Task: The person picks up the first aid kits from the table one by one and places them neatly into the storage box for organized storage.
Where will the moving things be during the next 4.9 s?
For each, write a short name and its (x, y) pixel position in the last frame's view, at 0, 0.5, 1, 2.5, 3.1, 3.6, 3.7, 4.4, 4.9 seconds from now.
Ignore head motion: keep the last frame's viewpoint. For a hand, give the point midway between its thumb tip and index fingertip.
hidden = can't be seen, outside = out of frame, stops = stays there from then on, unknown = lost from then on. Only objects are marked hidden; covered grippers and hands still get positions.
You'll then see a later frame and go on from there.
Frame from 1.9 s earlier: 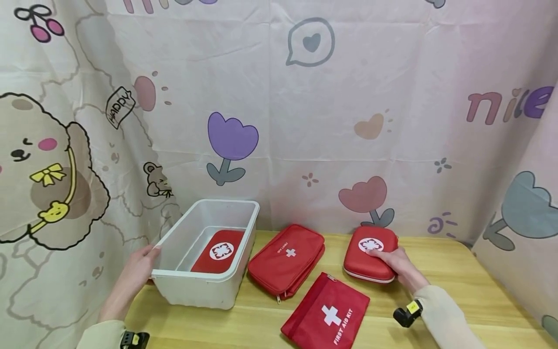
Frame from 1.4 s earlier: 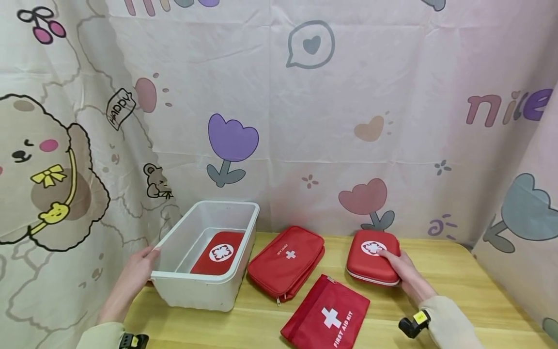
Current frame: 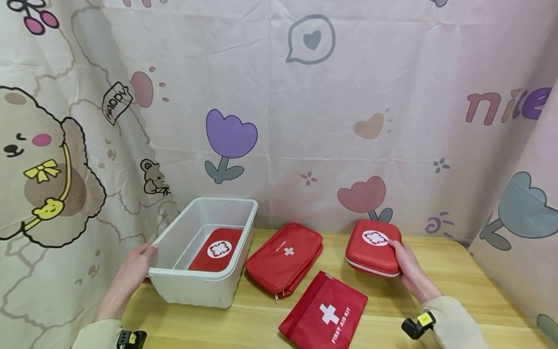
red hard-shell first aid case: (374, 246) (372, 245) (371, 244) (356, 234) (353, 233) (349, 232) (347, 232) (337, 230) (329, 228)
right hand: (389, 242) (387, 241) (387, 239) (372, 229) (368, 227) (365, 226) (364, 225) (354, 224) (345, 220)

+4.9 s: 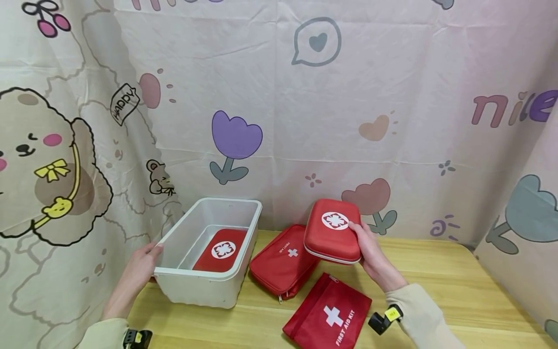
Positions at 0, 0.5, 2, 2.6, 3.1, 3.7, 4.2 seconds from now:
red hard-shell first aid case: (333, 230) (323, 230) (297, 233) (291, 234) (286, 234) (277, 232) (272, 232)
right hand: (350, 222) (338, 222) (311, 224) (305, 225) (300, 224) (292, 223) (288, 221)

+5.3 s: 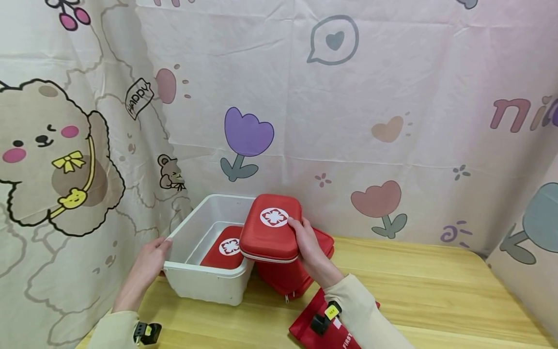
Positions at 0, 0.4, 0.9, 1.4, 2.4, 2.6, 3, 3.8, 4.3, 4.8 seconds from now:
red hard-shell first aid case: (272, 227) (269, 225) (264, 223) (259, 222) (247, 220) (245, 219) (241, 217) (233, 214) (229, 214) (226, 214)
right hand: (286, 217) (284, 215) (279, 213) (275, 213) (262, 211) (259, 209) (255, 208) (245, 205) (239, 205) (235, 207)

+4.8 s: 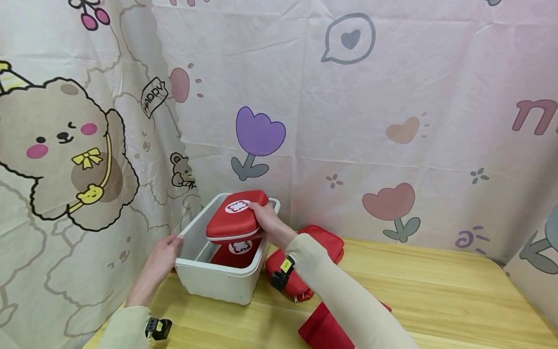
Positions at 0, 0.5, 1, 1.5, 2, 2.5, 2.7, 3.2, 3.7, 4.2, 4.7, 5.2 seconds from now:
red hard-shell first aid case: (237, 213) (233, 214) (229, 217) (227, 219) (224, 224) (224, 231) (220, 233) (226, 235) stops
right hand: (246, 206) (241, 205) (236, 207) (232, 208) (226, 212) (224, 220) (225, 223) (227, 221) (231, 210) (253, 219) (281, 234) (301, 242)

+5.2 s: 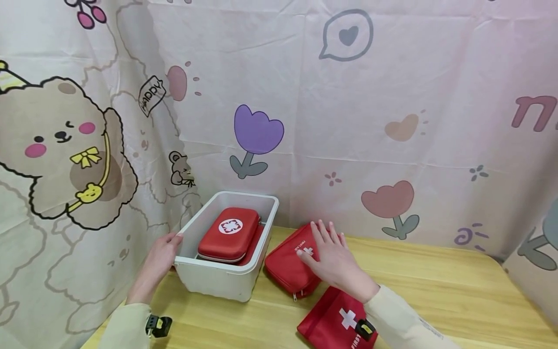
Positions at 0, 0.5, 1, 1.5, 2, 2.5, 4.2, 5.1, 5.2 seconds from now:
flat red FIRST AID KIT pouch: (344, 319) (344, 319) (344, 319) (344, 319) (344, 319) (344, 319) (348, 324) (354, 309) (354, 309)

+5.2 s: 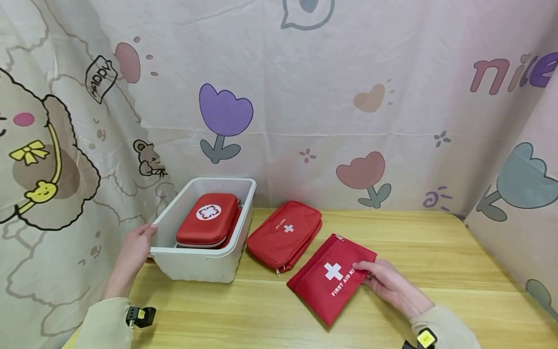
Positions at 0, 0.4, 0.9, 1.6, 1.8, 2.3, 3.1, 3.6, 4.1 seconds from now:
flat red FIRST AID KIT pouch: (332, 276) (344, 280) (351, 276) (357, 267) (357, 263) (357, 255) (351, 243) (345, 233) (338, 227)
right hand: (348, 264) (350, 255) (356, 256) (365, 247) (366, 245) (365, 237) (359, 225) (353, 217) (346, 210)

